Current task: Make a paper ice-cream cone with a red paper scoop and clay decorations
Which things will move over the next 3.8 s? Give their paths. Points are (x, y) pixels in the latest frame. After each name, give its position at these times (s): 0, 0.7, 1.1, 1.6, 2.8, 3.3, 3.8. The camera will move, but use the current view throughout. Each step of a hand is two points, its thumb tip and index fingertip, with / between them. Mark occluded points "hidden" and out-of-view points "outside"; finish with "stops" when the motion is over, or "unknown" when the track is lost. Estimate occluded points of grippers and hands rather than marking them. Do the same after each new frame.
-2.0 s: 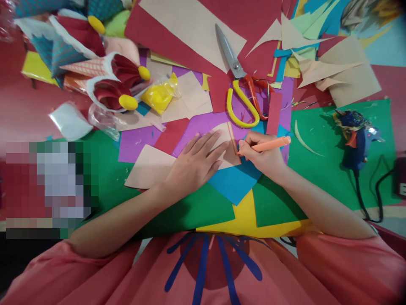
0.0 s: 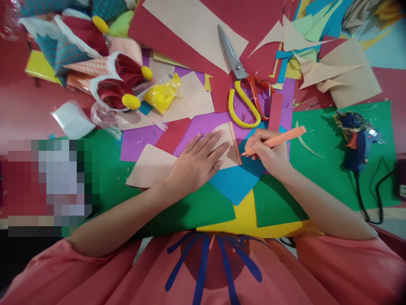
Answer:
curved beige paper piece with orange lines: (226, 149) (232, 168) (232, 168) (232, 168) (232, 168) (232, 168) (233, 165)
left hand: (220, 161)/(229, 143) (224, 177)/(241, 164) (227, 177)/(241, 164) (228, 177)/(241, 163) (228, 175)/(241, 164) (227, 175)/(240, 164) (229, 175)/(239, 156)
right hand: (246, 141)/(255, 153) (245, 130)/(255, 144) (243, 128)/(255, 143) (244, 131)/(254, 144) (243, 130)/(254, 145) (241, 139)/(256, 149) (243, 131)/(254, 145)

